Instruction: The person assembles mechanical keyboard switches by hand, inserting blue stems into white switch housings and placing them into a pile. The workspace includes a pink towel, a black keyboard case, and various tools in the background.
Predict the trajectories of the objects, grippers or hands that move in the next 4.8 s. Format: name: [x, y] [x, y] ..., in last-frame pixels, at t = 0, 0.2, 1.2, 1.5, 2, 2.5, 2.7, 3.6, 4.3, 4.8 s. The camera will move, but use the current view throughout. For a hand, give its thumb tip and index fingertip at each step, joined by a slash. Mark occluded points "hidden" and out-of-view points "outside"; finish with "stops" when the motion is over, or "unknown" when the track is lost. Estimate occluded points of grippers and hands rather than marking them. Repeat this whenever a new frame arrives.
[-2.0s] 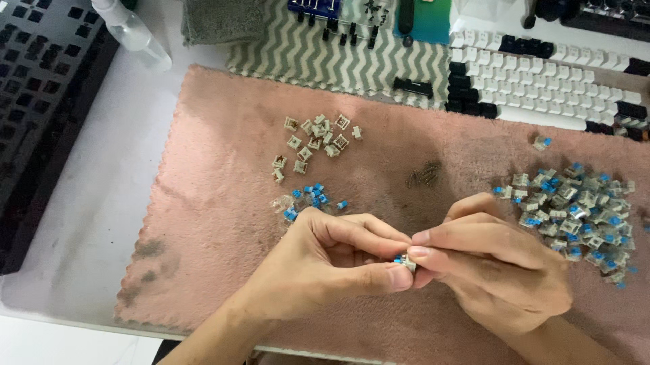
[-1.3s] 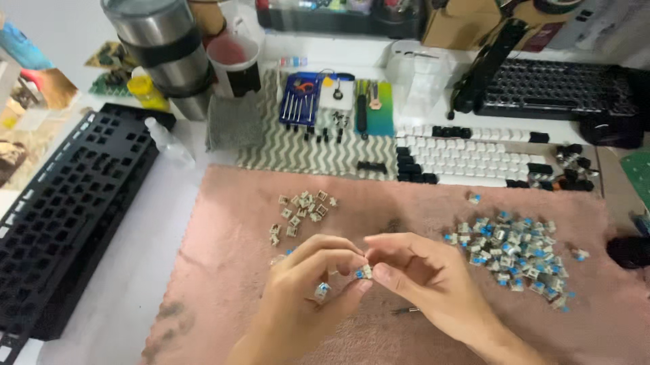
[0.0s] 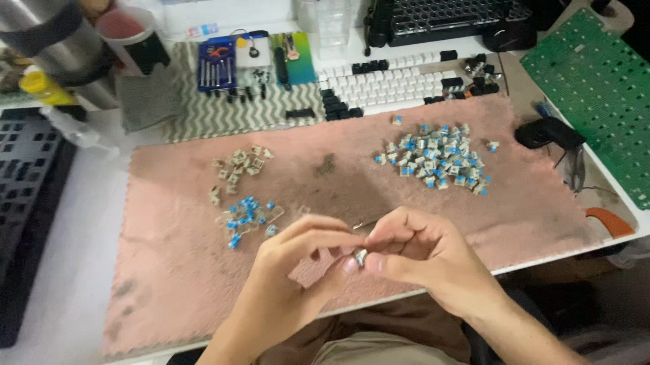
white switch with blue stem: [361, 257] [370, 243] hidden hidden hidden hidden hidden hidden hidden hidden
white switch bottom housing: hidden hidden hidden hidden hidden [310, 191] [320, 205] [317, 230] [306, 232] [314, 242]
small metal spring: hidden hidden hidden hidden hidden hidden [341, 205] [311, 227] [298, 229] [315, 242]
left hand: [356, 261]/[364, 245] [343, 246]/[351, 233] [229, 207]/[234, 197] [223, 176]/[227, 164] [259, 156]/[260, 160] [309, 200]/[317, 172] [311, 210]/[326, 202] [307, 234]/[315, 236] [297, 232]/[307, 238] [301, 237]/[326, 236]
right hand: [369, 264]/[375, 247] [376, 249]/[378, 238] [371, 173]/[365, 166] [311, 190]/[306, 185] [329, 184]/[313, 176] [352, 204]/[348, 201] [351, 214]/[347, 207] [327, 234]/[317, 232] [316, 234]/[300, 231] [319, 200]/[308, 188]

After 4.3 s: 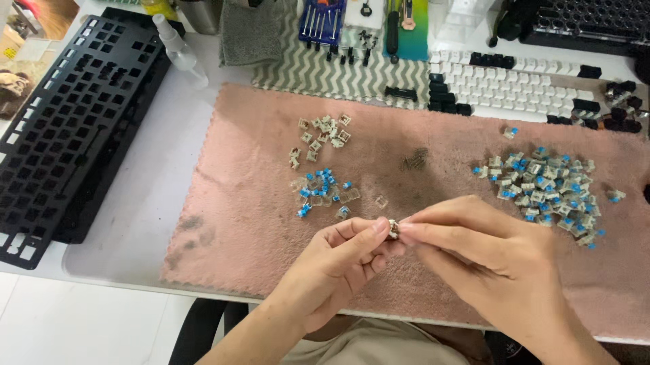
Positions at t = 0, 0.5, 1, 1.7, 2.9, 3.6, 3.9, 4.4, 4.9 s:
white switch bottom housing: [392, 229] [393, 241] [397, 241] [377, 226] [388, 235] [389, 235] [396, 239] stops
blue switch stem: [347, 186] [347, 186] [345, 186] hidden [408, 233] [405, 238] [406, 240] [409, 243] [406, 246]
small metal spring: [397, 228] [395, 241] [398, 240] [378, 226] [394, 234] [396, 236] hidden hidden hidden
left hand: [382, 227]/[391, 236] [382, 232]/[407, 239] [387, 239]/[408, 231] [367, 232]/[382, 215] [384, 246]/[392, 227] [386, 249]/[391, 226] [398, 256]/[395, 229] [398, 257]/[392, 231] [399, 258]/[391, 235]
right hand: [415, 239]/[402, 233] [419, 201]/[412, 186] [352, 187]/[340, 182] [365, 184]/[361, 179] [414, 242]/[416, 217] [413, 242]/[417, 224] [412, 248]/[413, 233] [417, 259]/[419, 239] [414, 260]/[418, 243]

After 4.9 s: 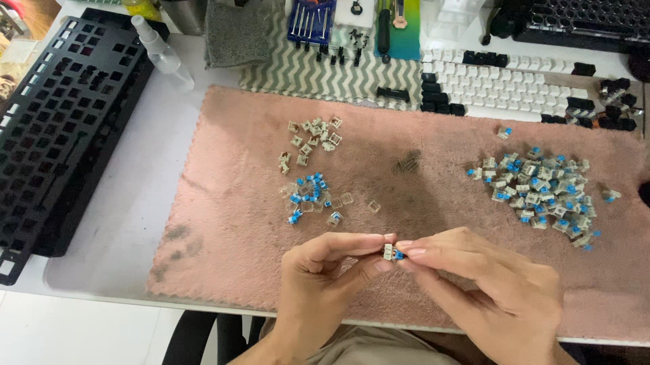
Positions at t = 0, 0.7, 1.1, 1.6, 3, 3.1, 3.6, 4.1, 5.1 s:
white switch bottom housing: [389, 251] [400, 261] [381, 241] [381, 241] [390, 250] [390, 251] [385, 256] [378, 252] [380, 268]
blue switch stem: [398, 254] [386, 246] [381, 242] [381, 242] [390, 252] [390, 253] [387, 260] [387, 258] [394, 270]
clear switch top housing: [374, 207] [374, 207] [399, 205] [437, 203] [444, 245] [442, 248] [395, 261] [389, 259] [398, 269]
left hand: [391, 268]/[383, 244] [395, 270]/[402, 252] [378, 249]/[387, 234] [378, 249]/[385, 236] [383, 265]/[391, 241] [384, 267]/[392, 244] [383, 272]/[383, 254] [384, 271]/[379, 253] [388, 289]/[381, 263]
right hand: [406, 271]/[410, 254] [421, 276]/[407, 257] [379, 220]/[363, 195] [437, 222]/[433, 203] [435, 269]/[451, 244] [433, 270]/[446, 243] [393, 283]/[390, 252] [395, 276]/[385, 253] [399, 286]/[402, 265]

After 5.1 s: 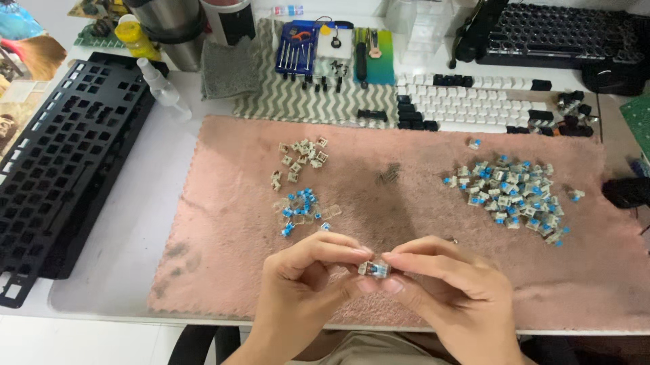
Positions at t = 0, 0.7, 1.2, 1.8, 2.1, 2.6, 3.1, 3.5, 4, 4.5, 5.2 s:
white switch bottom housing: [366, 268] [361, 269] [363, 271] [364, 274] [368, 277] [362, 276] [362, 278] [365, 279] [368, 277] [381, 276] [377, 273]
left hand: [374, 287]/[366, 263] [375, 281]/[367, 249] [373, 282]/[358, 247] [376, 290]/[358, 249] [381, 291]/[367, 274] [372, 276]/[367, 273] [370, 279]/[366, 274] [373, 280]/[367, 274] [370, 281]/[371, 273] [379, 291]/[377, 274] [368, 281]/[365, 255]

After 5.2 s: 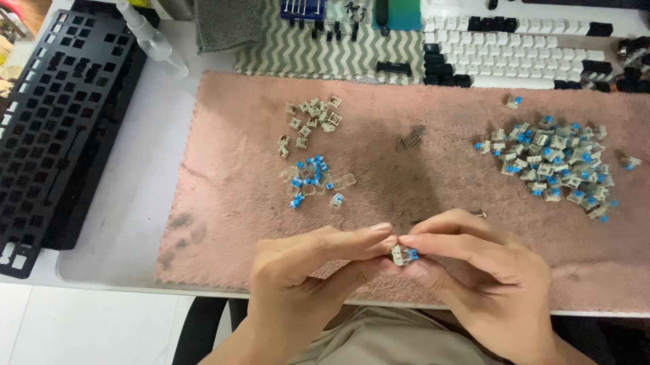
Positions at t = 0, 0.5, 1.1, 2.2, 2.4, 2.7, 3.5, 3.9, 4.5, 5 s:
white switch bottom housing: [397, 254] [400, 257] [402, 261] [409, 277] [408, 282] [410, 283] [404, 261] [405, 266] [407, 279] [403, 268]
blue switch stem: [411, 254] [416, 257] [415, 262] [419, 294] [417, 290] [414, 286] [408, 275] [407, 280] [410, 293] [404, 280]
clear switch top housing: [407, 254] [410, 257] [410, 262] [414, 286] [410, 290] [411, 290] [407, 268] [406, 273] [409, 286] [403, 274]
left hand: [387, 263]/[384, 234] [389, 262]/[391, 236] [392, 258]/[401, 254] [406, 296]/[400, 284] [409, 305]/[396, 291] [402, 296]/[399, 295] [388, 272]/[396, 260] [389, 273]/[395, 264] [392, 284]/[394, 280] [386, 268]/[391, 269]
right hand: [409, 264]/[404, 246] [408, 265]/[417, 239] [410, 271]/[413, 255] [426, 300]/[433, 285] [452, 335]/[421, 286] [443, 322]/[426, 287] [424, 265]/[424, 249] [431, 274]/[424, 262] [433, 289]/[426, 283] [428, 277]/[423, 269]

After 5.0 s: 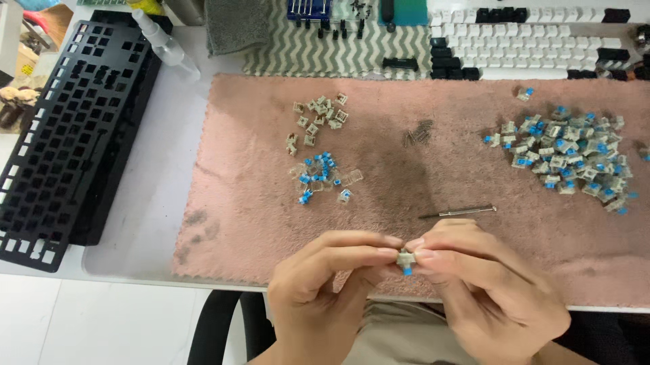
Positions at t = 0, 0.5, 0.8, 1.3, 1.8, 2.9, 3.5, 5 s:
white switch bottom housing: [406, 259] [406, 263] [404, 243] [399, 237] [397, 244] [409, 237] [476, 158] [491, 77]
blue switch stem: [407, 271] [407, 275] [409, 251] [409, 239] [407, 245] [419, 232] [484, 160] [485, 79]
clear switch top housing: [406, 265] [407, 269] [407, 247] [405, 238] [402, 245] [414, 234] [481, 159] [488, 77]
left hand: [388, 258]/[393, 259] [385, 257]/[395, 261] [397, 252]/[396, 236] [395, 250]/[397, 229] [392, 252]/[392, 235] [403, 251]/[394, 232] [347, 222]/[306, 260] [314, 110]/[320, 85]
right hand: [431, 267]/[426, 259] [429, 261]/[422, 258] [421, 247]/[415, 235] [416, 253]/[412, 236] [415, 229]/[411, 225] [412, 242]/[400, 229] [479, 168]/[477, 152] [344, 118]/[333, 107]

